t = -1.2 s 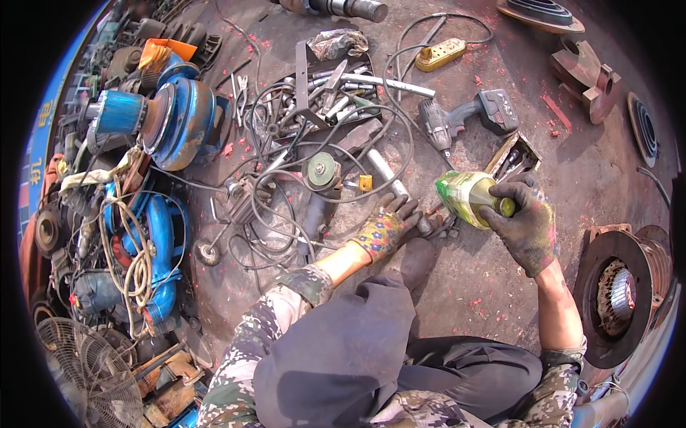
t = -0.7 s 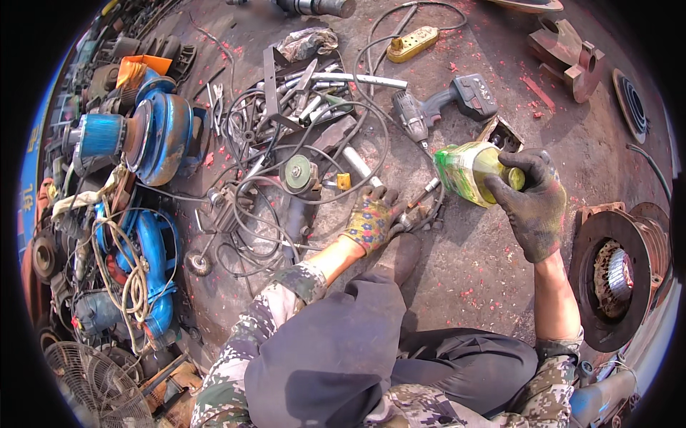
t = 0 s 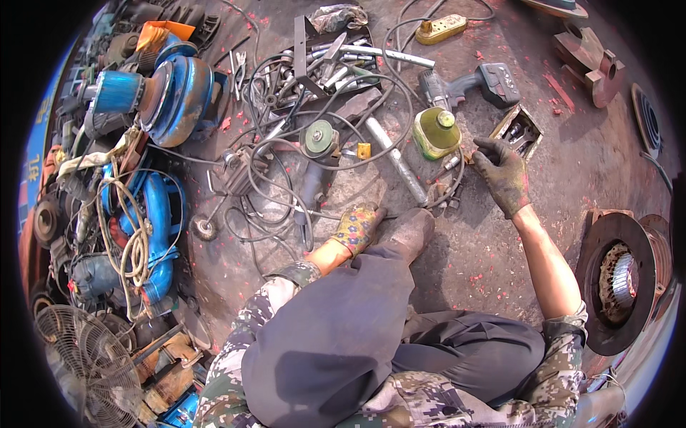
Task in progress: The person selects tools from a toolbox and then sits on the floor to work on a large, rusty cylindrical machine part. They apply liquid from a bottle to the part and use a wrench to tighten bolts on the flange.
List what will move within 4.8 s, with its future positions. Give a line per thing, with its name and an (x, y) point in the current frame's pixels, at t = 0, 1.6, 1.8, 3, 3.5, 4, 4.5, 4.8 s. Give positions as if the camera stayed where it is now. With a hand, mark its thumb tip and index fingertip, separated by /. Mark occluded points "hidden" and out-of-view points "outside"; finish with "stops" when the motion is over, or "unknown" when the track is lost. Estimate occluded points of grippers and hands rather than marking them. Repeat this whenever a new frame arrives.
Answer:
silver adjustable wrench: hidden hidden (248, 92) hidden (572, 353) (574, 356) (577, 371) (588, 369)
left hand: (374, 224)/(382, 212) (254, 108)/(257, 104) (250, 92)/(260, 87) (288, 2)/outside (585, 317)/(583, 299) (592, 325)/(593, 321) (592, 329)/(590, 333) (587, 339)/(585, 345)
right hand: (476, 155)/(477, 144) (518, 283)/(517, 281) (524, 289)/(522, 287) (543, 259)/(540, 247) (571, 353)/(566, 344) (576, 355)/(570, 353) (580, 366)/(572, 371) (590, 366)/(581, 381)

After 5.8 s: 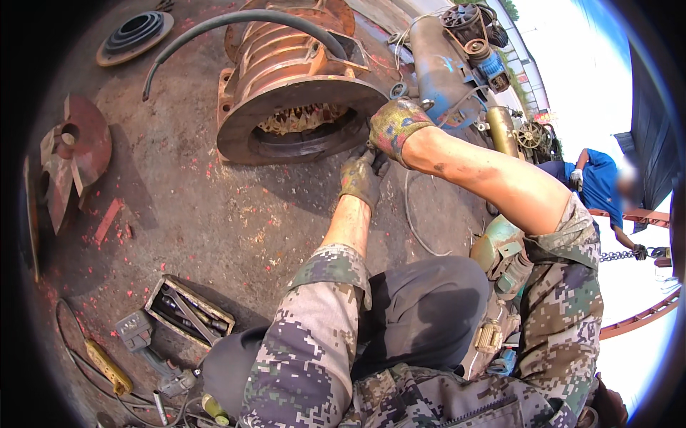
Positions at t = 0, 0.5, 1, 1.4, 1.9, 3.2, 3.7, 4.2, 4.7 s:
silver adjustable wrench: (394, 124) (381, 112) (391, 114) (408, 132) (386, 153) (396, 152) (336, 136) (400, 129) (371, 158)
dark steel bolt: (368, 128) (365, 129) (376, 129) (385, 129) (382, 132) (372, 131) (374, 127) (367, 125) (363, 134)
left hand: (370, 149)/(371, 142) (370, 150)/(372, 143) (369, 149)/(372, 143) (373, 147)/(376, 142) (331, 168)/(326, 171) (367, 153)/(360, 144) (297, 117)/(297, 121) (456, 134)/(456, 117) (329, 150)/(322, 148)
right hand: (399, 142)/(395, 140) (398, 137)/(396, 134) (395, 133)/(391, 131) (407, 136)/(410, 131) (359, 154)/(362, 158) (400, 160)/(403, 155) (306, 137)/(302, 157) (438, 126)/(436, 98) (365, 170)/(371, 171)

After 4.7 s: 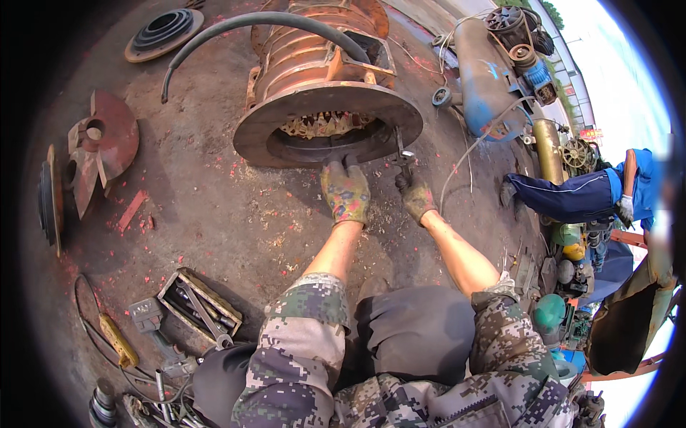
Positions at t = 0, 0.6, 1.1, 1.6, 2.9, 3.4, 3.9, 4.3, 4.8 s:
silver adjustable wrench: (407, 168) (433, 159) (462, 148) (372, 182) (407, 189) (332, 213) (431, 174) (331, 225) (429, 166)
dark steel bolt: (400, 142) hidden hidden (371, 162) (383, 180) (335, 205) (411, 145) stops
left hand: (360, 159)/(352, 155) (345, 95)/(356, 111) (426, 134)/(428, 127) (431, 112)/(438, 100) (404, 110)/(405, 108) (387, 79)/(394, 85) stops
right hand: (400, 180)/(407, 182) (367, 125)/(367, 113) (448, 145)/(451, 124) (358, 177)/(360, 174) (430, 164)/(427, 171) (341, 192)/(318, 188) (445, 182)/(449, 188) (343, 199)/(334, 196) (440, 173)/(445, 181)

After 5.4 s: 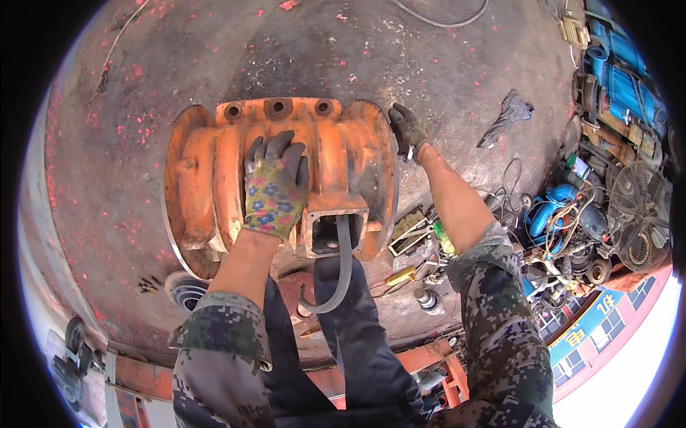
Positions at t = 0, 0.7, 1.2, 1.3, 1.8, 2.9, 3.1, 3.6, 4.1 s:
silver adjustable wrench: (409, 150) (408, 178) (397, 186) (399, 191) (403, 181) (397, 175) (396, 175) (399, 178) (419, 210)
left hand: (303, 160)/(302, 145) (303, 157)/(303, 143) (302, 156)/(304, 143) (302, 157)/(303, 144) (301, 155)/(303, 143) (295, 152)/(300, 142) (294, 154)/(298, 144) (288, 153)/(291, 142) (316, 169)/(310, 148)
right hand: (391, 109)/(385, 116) (409, 178)/(405, 168) (406, 175)/(391, 170) (407, 182)/(390, 177) (409, 177)/(389, 175) (414, 168)/(385, 174) (413, 164)/(382, 170) (411, 166)/(387, 162) (407, 216)/(408, 200)

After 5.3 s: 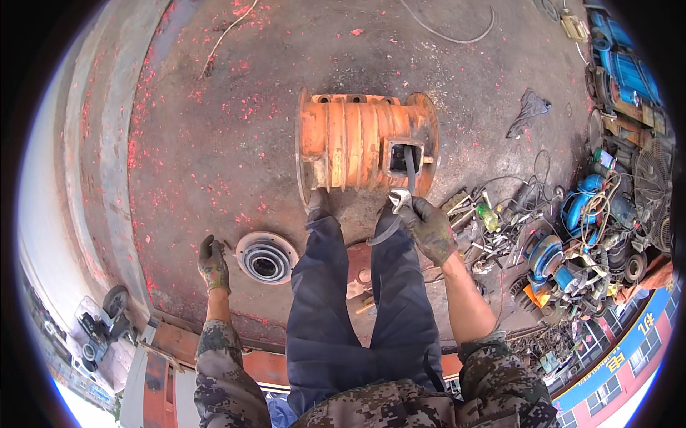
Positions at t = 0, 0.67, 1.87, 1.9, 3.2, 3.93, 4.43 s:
silver adjustable wrench: (411, 210) (447, 158) (455, 130) (456, 125) (437, 151) (425, 153) (436, 114)
dark steel bolt: (437, 124) (437, 124) (447, 115) (449, 114) hidden (419, 140) (424, 128)
left hand: (214, 244)/(209, 235) (358, 118)/(353, 111) (354, 122)/(354, 115) (355, 122)/(355, 115) (364, 122)/(365, 112) (357, 122)/(360, 114) (353, 120)/(352, 113)
right hand: (400, 210)/(403, 210) (444, 146)/(436, 150) (460, 149)/(457, 137) (463, 138)/(459, 127) (428, 159)/(424, 150) (427, 145)/(413, 154) (440, 81)/(444, 70)

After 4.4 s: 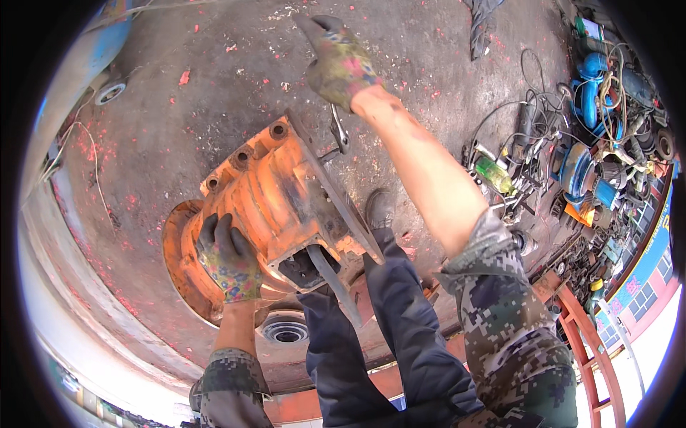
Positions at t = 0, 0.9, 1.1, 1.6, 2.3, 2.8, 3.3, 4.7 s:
silver adjustable wrench: (336, 120) (338, 134) (355, 180) (317, 126) (350, 180) (363, 184) (362, 179) (353, 185)
right hand: (304, 66)/(301, 42) (311, 104)/(297, 96) (368, 193)/(362, 187) (298, 65)/(293, 52) (361, 192)/(357, 193) (378, 219)/(374, 212) (380, 210)/(374, 189) (371, 231)/(373, 197)

